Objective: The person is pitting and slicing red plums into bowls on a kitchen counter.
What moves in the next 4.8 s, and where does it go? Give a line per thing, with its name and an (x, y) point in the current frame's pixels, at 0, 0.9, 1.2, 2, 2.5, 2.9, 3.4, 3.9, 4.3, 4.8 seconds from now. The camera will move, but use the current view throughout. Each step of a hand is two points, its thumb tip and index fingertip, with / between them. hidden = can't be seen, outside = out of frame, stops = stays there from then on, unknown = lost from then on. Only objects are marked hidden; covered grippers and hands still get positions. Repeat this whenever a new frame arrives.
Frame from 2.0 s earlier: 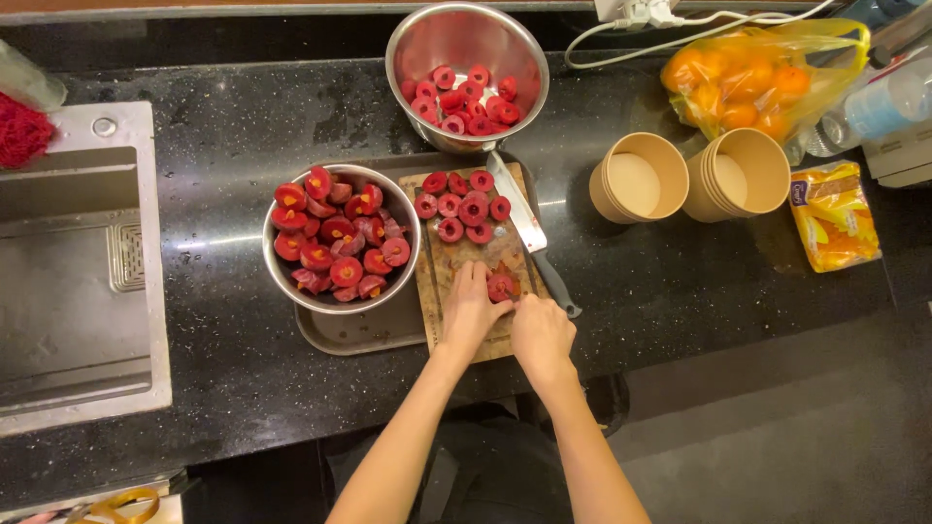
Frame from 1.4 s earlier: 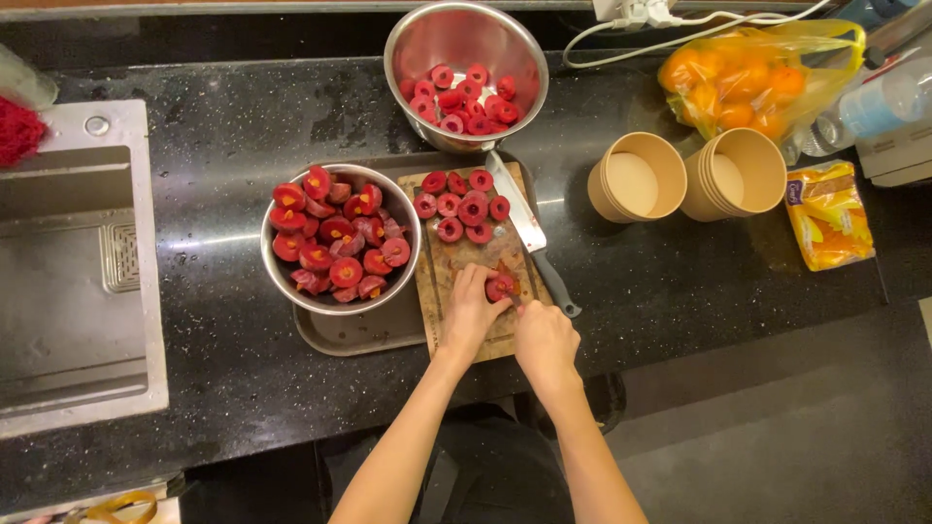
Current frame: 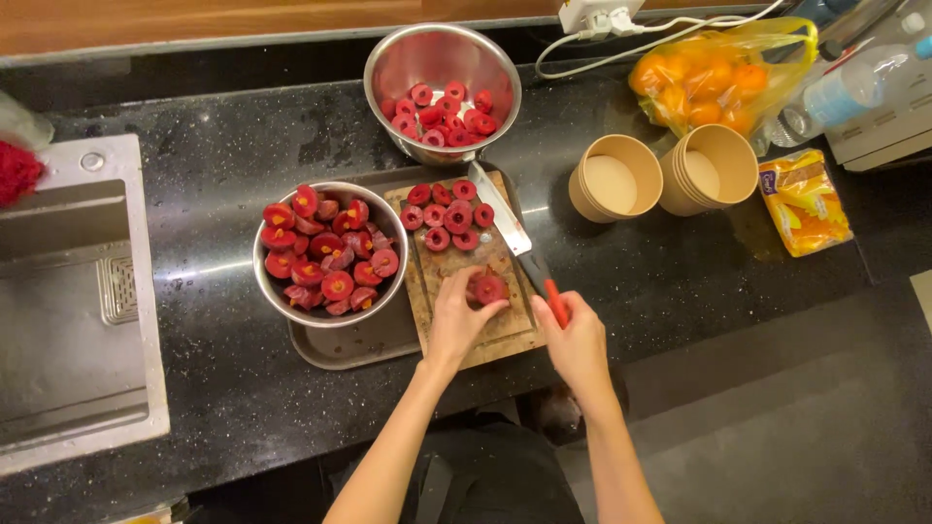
small red-handled paring knife: (553, 297) (872, 473) (897, 513) (834, 475) (546, 310) (513, 296) stops
large black-handled kitchen knife: (514, 234) (514, 234) (514, 234) (514, 234) (514, 234) (533, 243) (616, 280) (814, 416) (904, 470) (867, 460)
red plum half: (488, 288) (790, 432) (824, 473) (771, 460) (500, 336) (472, 293) (556, 288) (814, 419) (855, 458) (862, 464)
left hand: (507, 305)/(481, 275) (770, 431)/(782, 422) (809, 471)/(806, 463) (773, 480)/(761, 440) (519, 348)/(495, 323) (486, 298)/(465, 274) (552, 282)/(555, 278) (821, 421)/(809, 405) (857, 465)/(844, 432) (865, 481)/(860, 447)
right hand: (540, 302)/(542, 311) (794, 448)/(796, 422) (822, 492)/(837, 469) (807, 472)/(769, 456) (539, 313)/(544, 298) (542, 282)/(563, 255) (626, 325)/(616, 301) (850, 494)/(886, 456) outside outside/(918, 494)

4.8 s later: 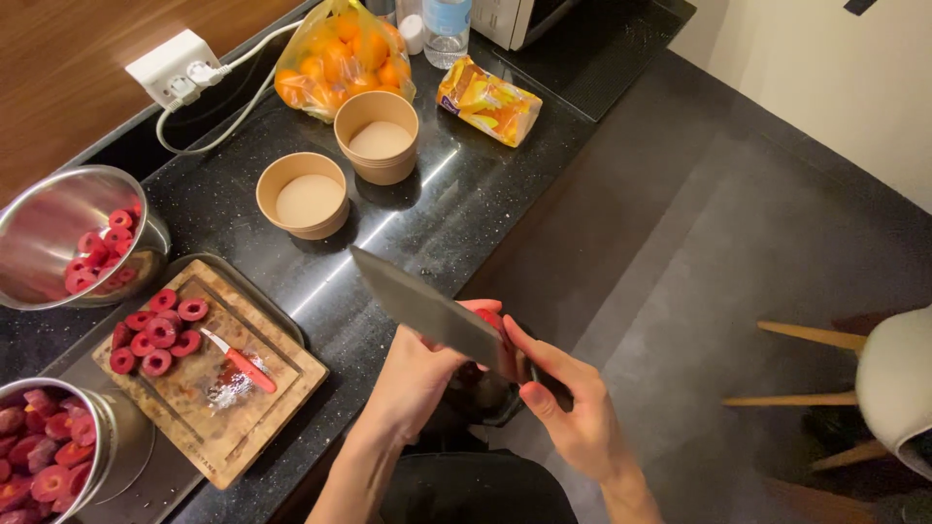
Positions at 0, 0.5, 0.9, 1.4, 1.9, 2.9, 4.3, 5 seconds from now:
large black-handled kitchen knife: (454, 326) (445, 363) (466, 340) (480, 353) (468, 354) (503, 315) (464, 359) (464, 379)
red plum half: (488, 323) (488, 346) (508, 321) (521, 341) (517, 336) (514, 360) (529, 334) (517, 349)
left hand: (484, 339)/(491, 307) (473, 345)/(501, 327) (507, 362)/(508, 301) (511, 383)/(522, 315) (523, 388)/(514, 315) (500, 381)/(523, 324) (507, 363)/(516, 310) (492, 384)/(512, 328)
right hand: (523, 390)/(516, 324) (529, 410)/(512, 349) (530, 394)/(542, 314) (555, 416)/(542, 338) (539, 410)/(547, 343) (569, 400)/(544, 339) (542, 410)/(556, 344) (549, 432)/(547, 351)

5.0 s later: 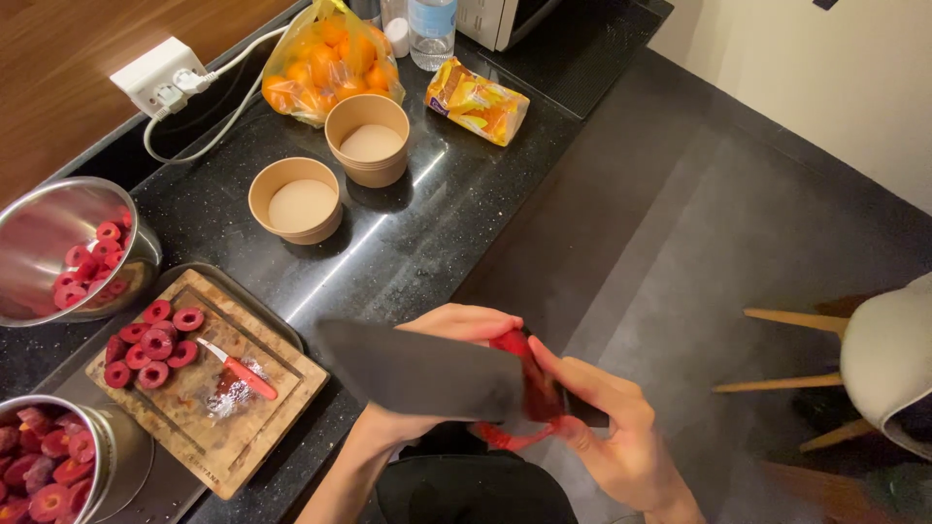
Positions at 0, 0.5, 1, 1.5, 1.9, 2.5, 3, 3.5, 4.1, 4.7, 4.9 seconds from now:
large black-handled kitchen knife: (459, 380) (447, 366) (451, 341) (464, 327) (457, 361) (461, 339) (457, 360) (468, 342) (467, 346) (472, 345) (466, 352)
red plum half: (511, 346) (515, 331) (512, 321) (525, 340) (523, 330) stops
left hand: (488, 383)/(505, 326) (499, 354)/(512, 301) (512, 373)/(507, 296) (506, 375)/(520, 320) (506, 353)/(523, 309) (510, 367)/(517, 316) (515, 358)/(520, 309) (520, 368)/(511, 317) (518, 360)/(527, 305) (527, 370)/(533, 300) (518, 344)/(538, 307)
right hand: (547, 428)/(541, 347) (534, 403)/(537, 339) (534, 393)/(535, 327) (550, 390)/(543, 330) (537, 404)/(550, 323) (547, 398)/(543, 330) (534, 406)/(552, 320) (543, 402)/(547, 331) (544, 397)/(551, 326) (556, 398)/(551, 337) (553, 402)/(552, 327)

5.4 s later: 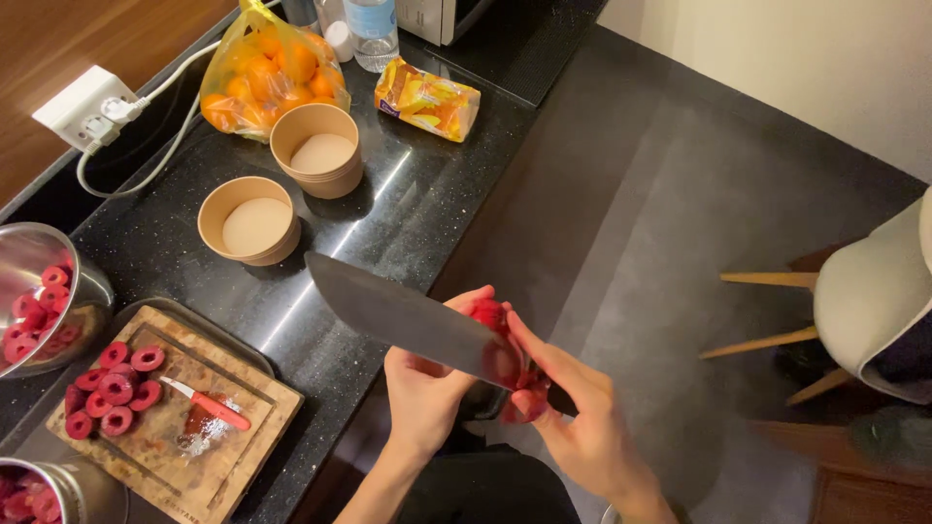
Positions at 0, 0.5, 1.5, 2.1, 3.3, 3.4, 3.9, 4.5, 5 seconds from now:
large black-handled kitchen knife: (441, 333) (512, 292) (412, 256) (336, 282) (447, 393) (440, 389) (437, 386) (405, 433) (424, 410)
red plum half: (489, 317) (413, 334) hidden hidden hidden hidden hidden hidden hidden
pitted red plum half: (116, 387) (116, 387) (116, 387) (101, 375) (487, 377) (487, 377) (470, 426) (458, 391) (468, 398)
left hand: (494, 357)/(484, 304) (419, 349)/(405, 320) (87, 326)/(58, 324) (181, 378)/(137, 348) (499, 425)/(474, 343) (497, 429)/(473, 346) (473, 448)/(475, 367) (460, 420)/(461, 355) (465, 441)/(465, 363)
right hand: (513, 392)/(521, 317) (548, 362)/(575, 298) (432, 325)/(451, 269) (339, 351)/(368, 297) (536, 448)/(515, 365) (539, 447)/(514, 366) (540, 444)/(503, 372) (502, 468)/(497, 369) (524, 460)/(500, 375)

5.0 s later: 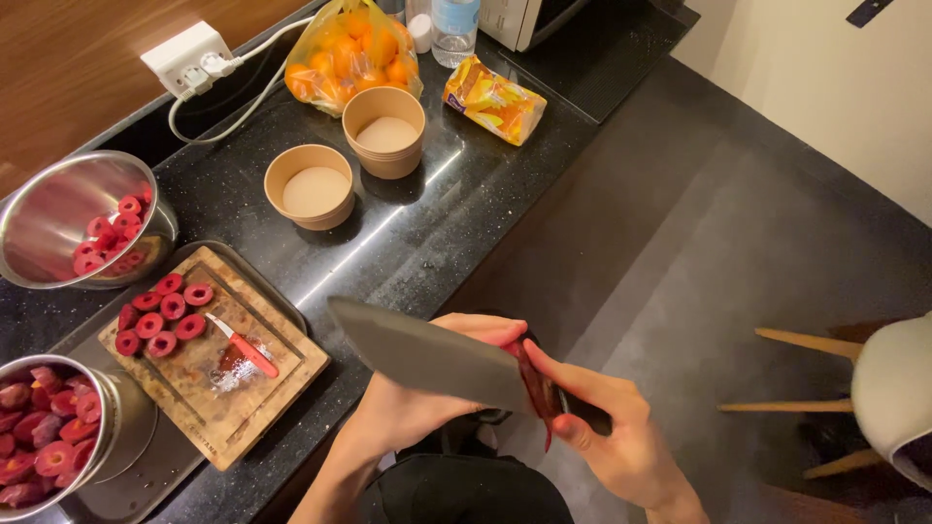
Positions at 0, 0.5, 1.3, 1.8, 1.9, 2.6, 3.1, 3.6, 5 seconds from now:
large black-handled kitchen knife: (462, 368) (447, 371) (466, 373) (436, 384) (437, 389) (460, 351) (455, 377) (470, 337) (458, 361)
pitted red plum half: (514, 351) (504, 339) (517, 360) (507, 347) (506, 348) (513, 375) (519, 346) (515, 367) (520, 340)
left hand: (500, 398)/(509, 328) (506, 387)/(503, 317) (499, 411)/(513, 334) (504, 392)/(514, 320) (497, 383)/(515, 324) (502, 406)/(517, 336) (513, 397)/(516, 324) (507, 395)/(511, 352) (506, 365)/(518, 312)
right hand: (553, 427)/(536, 350) (532, 423)/(537, 340) (553, 424)/(539, 352) (538, 426)/(538, 355) (537, 426)/(537, 348) (567, 425)/(551, 385) (556, 418)/(555, 340) (556, 433)/(546, 355) (538, 416)/(545, 340)

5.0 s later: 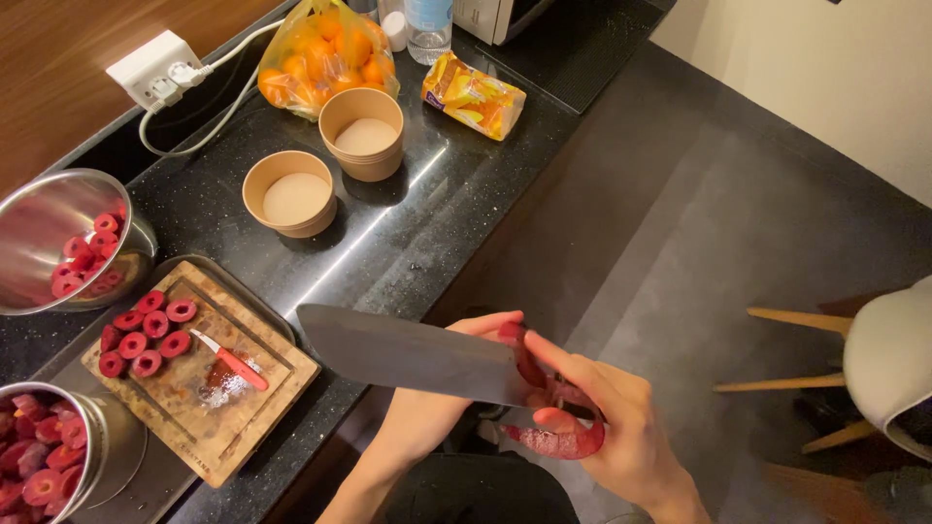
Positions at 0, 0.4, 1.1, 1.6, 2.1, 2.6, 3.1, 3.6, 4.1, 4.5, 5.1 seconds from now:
large black-handled kitchen knife: (449, 364) (458, 349) (448, 364) (454, 340) (449, 370) (460, 345) (512, 302) (525, 300) (348, 248) (292, 274) (201, 292)
pitted red plum half: (511, 338) (514, 337) (509, 338) (516, 338) (512, 337) (520, 338) (470, 352) (181, 425) hidden hidden hidden
pitted red plum half: (181, 310) (181, 310) (181, 310) (181, 310) (181, 310) (181, 310) (181, 310) (181, 310) (181, 310) (181, 310) (208, 275)
left hand: (497, 364)/(507, 311) (505, 382)/(504, 319) (506, 381)/(509, 311) (501, 389)/(506, 332) (509, 381)/(510, 317) (514, 391)/(506, 338) (475, 381)/(461, 336) (188, 439)/(152, 414) (104, 274)/(64, 272) (135, 279)/(125, 277) (209, 307)/(204, 261)
right hand: (531, 414)/(534, 338) (548, 410)/(537, 338) (551, 413)/(535, 336) (543, 407)/(538, 337) (541, 418)/(541, 336) (550, 417)/(547, 352) (559, 376)/(554, 330) (564, 365)/(570, 295) (377, 314)/(391, 253) (307, 337)/(324, 282) (252, 345)/(260, 291)

